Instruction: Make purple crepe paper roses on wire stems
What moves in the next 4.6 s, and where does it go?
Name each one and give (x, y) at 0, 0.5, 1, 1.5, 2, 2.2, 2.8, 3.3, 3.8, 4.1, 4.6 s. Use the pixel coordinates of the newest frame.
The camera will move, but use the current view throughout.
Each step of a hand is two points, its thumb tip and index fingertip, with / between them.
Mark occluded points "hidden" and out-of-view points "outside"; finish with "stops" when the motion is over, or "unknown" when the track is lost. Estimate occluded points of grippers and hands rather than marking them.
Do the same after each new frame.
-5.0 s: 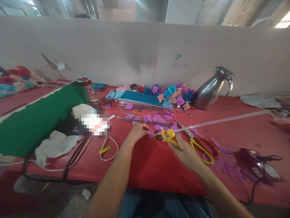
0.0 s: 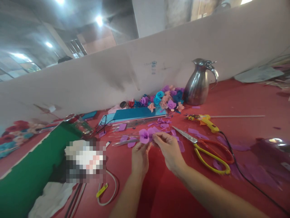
right hand: (152, 135)/(151, 136) (152, 137)/(149, 135) (149, 141)/(149, 136) (149, 143)/(147, 138) (149, 145)/(146, 144) (149, 145)/(146, 144) (152, 145)/(147, 138) (151, 138)/(152, 142) (150, 140)/(149, 138) (150, 141)/(149, 138) (149, 143)/(149, 144)

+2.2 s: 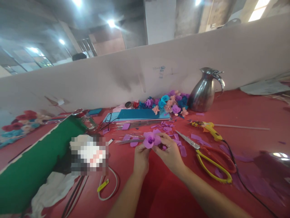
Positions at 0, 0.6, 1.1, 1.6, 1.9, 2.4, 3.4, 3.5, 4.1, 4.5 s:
purple paper rose on wire stem: (150, 140) (149, 137) (152, 138) (147, 134) (149, 133) (153, 137) (152, 143) (150, 142) (149, 139) (150, 140)
left hand: (156, 145)/(156, 141) (153, 143)/(153, 139) (154, 143)/(155, 143) (152, 142)/(152, 139) (153, 142)/(154, 138) (157, 145)/(158, 139) (154, 147)/(156, 145) (153, 146)/(154, 143) (156, 146)/(158, 140) (156, 145)/(157, 150)
right hand: (153, 145)/(150, 144) (156, 145)/(152, 138) (156, 138)/(156, 142) (155, 140)/(154, 139) (154, 141)/(153, 138) (153, 143)/(153, 144) (152, 148)/(152, 148) (153, 147)/(150, 145) (152, 144)/(152, 145) (152, 144)/(153, 145)

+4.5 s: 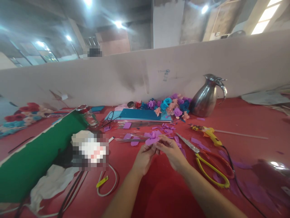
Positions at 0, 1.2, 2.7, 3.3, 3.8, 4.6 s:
purple paper rose on wire stem: (152, 139) (153, 140) (153, 142) (156, 148) (156, 145) (148, 134)
left hand: (157, 145)/(158, 150) (151, 142)/(151, 137) (152, 144)/(152, 141) (156, 147)/(157, 147) (157, 148)/(156, 146) (151, 141)/(148, 140)
right hand: (154, 143)/(155, 145) (153, 144)/(152, 141) (158, 145)/(155, 144) (162, 139)/(162, 146) (165, 134)/(162, 142) (153, 144)/(151, 142)

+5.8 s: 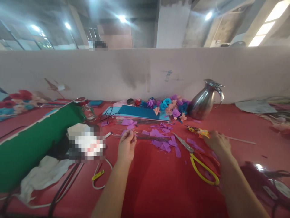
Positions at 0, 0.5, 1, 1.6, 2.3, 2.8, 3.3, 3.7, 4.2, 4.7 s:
purple paper rose on wire stem: (130, 124) (107, 126) (120, 124) (122, 126) (122, 125) (122, 126) (138, 128) (142, 136) (135, 135) (140, 136)
purple crepe paper petal: hidden hidden (133, 136) (133, 138) (132, 138) (133, 138) (147, 142) (149, 143) (149, 142) (149, 146)
left hand: (135, 131)/(132, 132) (110, 133)/(109, 133) (122, 130)/(121, 133) (126, 132)/(124, 134) (125, 132)/(124, 134) (126, 132)/(124, 134) (138, 133)/(138, 134) (150, 140)/(148, 138) (149, 140)/(147, 140) (150, 142)/(146, 142)
right hand: (202, 134)/(202, 135) (133, 144)/(132, 144) (135, 140)/(133, 140) (137, 139)/(135, 140) (138, 139)/(137, 142) (137, 137)/(135, 139) (149, 138)/(147, 136) (150, 141)/(149, 135) (152, 145)/(149, 137) (204, 139)/(207, 141)

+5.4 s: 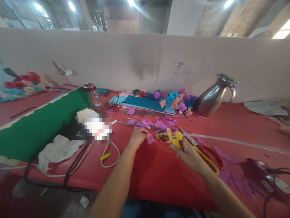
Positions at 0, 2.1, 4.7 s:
yellow hot glue gun: (175, 139) hidden (221, 131)
purple paper rose on wire stem: (145, 124) (146, 126) (148, 116)
purple crepe paper petal: (150, 139) (150, 139) (169, 122)
left hand: (149, 135)/(149, 135) (147, 139)/(149, 137) (151, 122)/(150, 124)

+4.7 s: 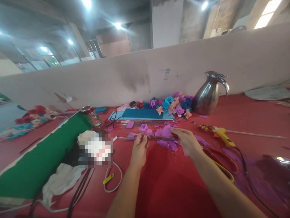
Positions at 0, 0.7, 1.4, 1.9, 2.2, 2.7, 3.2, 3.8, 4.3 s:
purple paper rose on wire stem: (145, 129) (149, 132) (151, 133) (152, 134) (153, 134) (153, 134) (154, 135) stops
purple crepe paper petal: (166, 131) (162, 133) (162, 133) (160, 133) (160, 134) hidden hidden hidden hidden
left hand: (148, 135)/(148, 137) (154, 138)/(153, 137) (156, 140)/(155, 137) (158, 140)/(156, 137) (157, 139)/(156, 136) (157, 139)/(156, 135) (157, 139)/(155, 135) stops
right hand: (170, 129)/(171, 132) (166, 131)/(166, 133) (165, 131)/(164, 133) (163, 132)/(162, 134) (163, 133)/(161, 135) (162, 133)/(160, 135) (162, 134)/(160, 135) (158, 139)/(158, 136) (157, 139)/(159, 137)

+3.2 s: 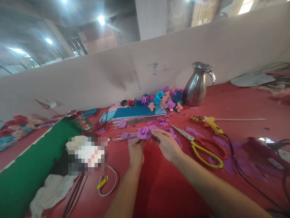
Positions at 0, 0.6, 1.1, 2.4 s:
right hand: (152, 131)/(151, 132) (148, 137)/(148, 134) stops

